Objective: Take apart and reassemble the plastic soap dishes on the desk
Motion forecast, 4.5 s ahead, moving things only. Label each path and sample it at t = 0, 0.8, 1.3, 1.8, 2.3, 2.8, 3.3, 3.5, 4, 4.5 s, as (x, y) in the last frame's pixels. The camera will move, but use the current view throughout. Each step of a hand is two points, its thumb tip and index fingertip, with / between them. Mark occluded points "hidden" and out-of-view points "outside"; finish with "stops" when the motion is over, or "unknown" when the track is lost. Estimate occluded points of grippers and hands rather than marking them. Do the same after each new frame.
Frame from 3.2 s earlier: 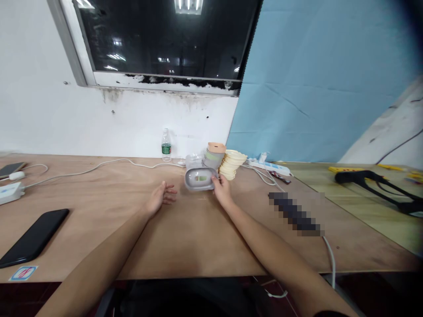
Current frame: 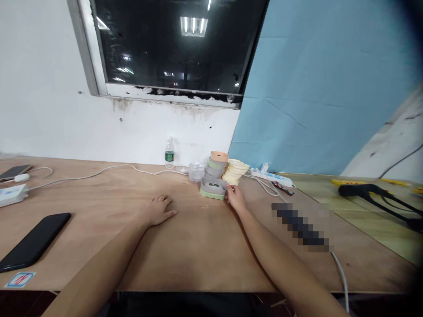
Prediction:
gray slotted soap dish tray: (213, 186) (213, 186) (213, 186) (213, 186) (212, 186) (209, 187) (183, 188) (182, 191) (185, 186) (207, 186)
green slotted soap dish tray: (212, 194) (212, 194) (212, 194) (212, 194) (210, 194) (206, 196) (187, 196) (192, 195) (187, 195) (206, 194)
left hand: (176, 211)/(173, 200) (176, 211)/(172, 200) (176, 212)/(172, 200) (176, 212)/(172, 200) (176, 212)/(173, 200) (176, 212)/(172, 200) (178, 210)/(171, 194) (182, 206)/(170, 187) (188, 195)/(173, 180) (208, 210)/(198, 187)

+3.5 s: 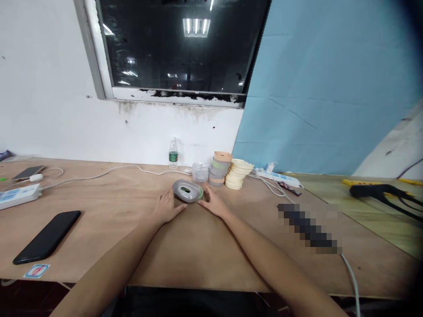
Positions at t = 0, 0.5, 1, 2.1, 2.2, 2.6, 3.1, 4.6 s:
gray slotted soap dish tray: (186, 191) (189, 187) (211, 187) stops
green slotted soap dish tray: (196, 195) (191, 195) (209, 195) stops
cream soap dish base: (243, 165) (243, 165) (243, 165) (243, 165) (243, 165) (243, 165) (241, 164) (193, 213)
left hand: (186, 205)/(174, 188) (192, 195)/(177, 180) (212, 210)/(202, 187) (206, 215)/(197, 196) (200, 211)/(189, 196) (198, 209)/(187, 195) unknown
right hand: (199, 201)/(204, 182) (197, 200)/(201, 181) (220, 194)/(224, 179) (226, 193)/(226, 184) (228, 190)/(231, 181) (242, 174)/(246, 167) (242, 168)/(242, 164) (201, 204)/(203, 207)

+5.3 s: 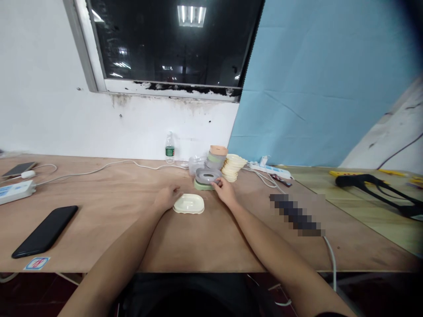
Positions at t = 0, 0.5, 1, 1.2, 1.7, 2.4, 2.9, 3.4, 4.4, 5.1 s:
gray slotted soap dish tray: (208, 176) (190, 182) (189, 202) (189, 202) (179, 199) (181, 197) (194, 202) (194, 202) (192, 202) (187, 198)
cream soap dish base: (189, 204) (189, 204) (189, 212) (188, 212) (179, 209) (181, 206) (194, 211) (194, 211) (191, 211) hidden
clear soap dish lid: hidden hidden hidden hidden (176, 163) (170, 164) (193, 182) (195, 190) (193, 196) (185, 193)
left hand: (181, 193)/(179, 187) (179, 185)/(177, 173) (180, 194)/(180, 198) (180, 194)/(179, 199) (171, 190)/(172, 193) (173, 190)/(174, 192) (178, 185)/(179, 178) (186, 186)/(182, 177) (182, 188)/(181, 192) (201, 211)/(203, 199)
right hand: (212, 183)/(214, 182) (201, 190)/(203, 180) (197, 193)/(206, 201) (197, 194)/(206, 202) (174, 167)/(177, 162) (175, 172)/(179, 170) (206, 185)/(208, 190) (206, 185)/(208, 190) (201, 192)/(203, 199) (212, 185)/(212, 186)

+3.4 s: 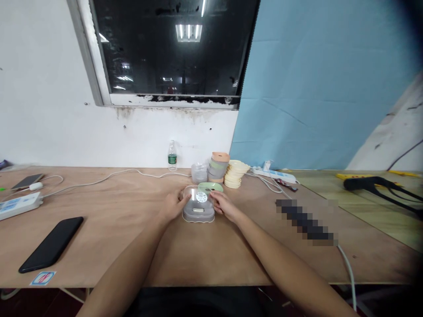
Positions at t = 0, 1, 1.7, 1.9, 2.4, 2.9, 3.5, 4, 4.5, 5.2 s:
gray slotted soap dish tray: (198, 211) (197, 211) (191, 207) (172, 193) (144, 185) (141, 185) (141, 190) stops
clear soap dish lid: (199, 198) (197, 204) (189, 201) (172, 189) (144, 183) (141, 182) stops
cream soap dish base: (239, 166) (239, 166) (239, 166) (239, 166) (237, 166) (239, 162) (194, 202) (195, 210) (197, 210) (194, 205)
left hand: (190, 194)/(186, 185) (185, 196)/(185, 200) (206, 219)/(207, 207) (184, 200)/(187, 195) (160, 191)/(154, 186) (159, 191)/(151, 184) (181, 193)/(182, 184) (180, 191)/(180, 191) (199, 220)/(195, 204) (195, 214)/(186, 185)
right hand: (210, 192)/(212, 197) (205, 200)/(207, 207) (215, 192)/(216, 193) (226, 185)/(226, 183) (237, 172)/(242, 165) (240, 169)/(244, 167) (207, 195)/(208, 198) (203, 203)/(209, 207) (214, 197)/(216, 191) (205, 203)/(207, 186)

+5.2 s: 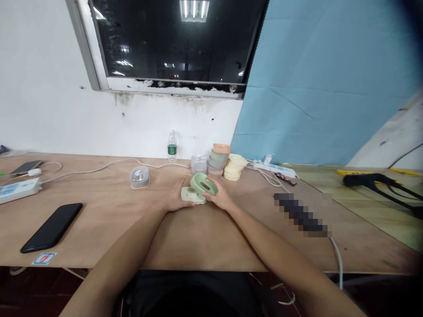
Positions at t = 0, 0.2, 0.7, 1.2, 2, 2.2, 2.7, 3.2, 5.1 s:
green slotted soap dish tray: (204, 185) (195, 191) (192, 192) (193, 194) (192, 194) stops
clear soap dish lid: (200, 158) (200, 158) (200, 158) (200, 158) (198, 150) (199, 155) (191, 185) stops
left hand: (193, 204)/(185, 176) (193, 199)/(187, 177) (186, 190)/(184, 185) (181, 190)/(184, 184) (183, 190)/(183, 184) (184, 187)/(178, 175) (182, 181)/(179, 173) (183, 184)/(181, 182) unknown
right hand: (203, 194)/(206, 177) (195, 203)/(195, 184) (197, 199)/(196, 184) (203, 172)/(204, 164) (208, 157)/(205, 153) (206, 167)/(206, 163) (206, 184)/(206, 176) (203, 183)/(202, 182) (199, 202)/(200, 179)

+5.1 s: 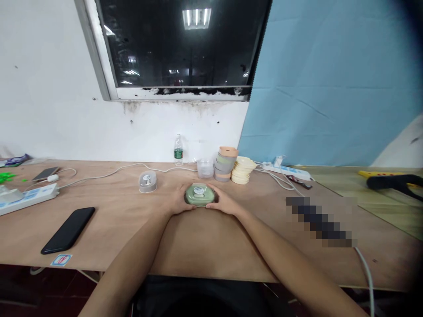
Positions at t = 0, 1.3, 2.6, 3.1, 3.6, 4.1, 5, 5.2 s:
green slotted soap dish tray: (200, 195) (146, 174) stops
clear soap dish lid: (200, 191) (146, 170) stops
cream soap dish base: (246, 163) (246, 163) (252, 158) (198, 200) (198, 199) (198, 200) (195, 202) (195, 202)
peach slotted soap dish tray: (228, 151) (228, 151) (228, 151) (228, 151) (227, 152) (229, 145) (199, 186) (198, 186)
right hand: (207, 207)/(207, 183) (209, 201)/(208, 188) (248, 172)/(252, 172) (207, 197)/(213, 202) (230, 158)/(233, 150) (231, 156)/(233, 155) (215, 187)/(211, 189) (212, 188)/(211, 183)

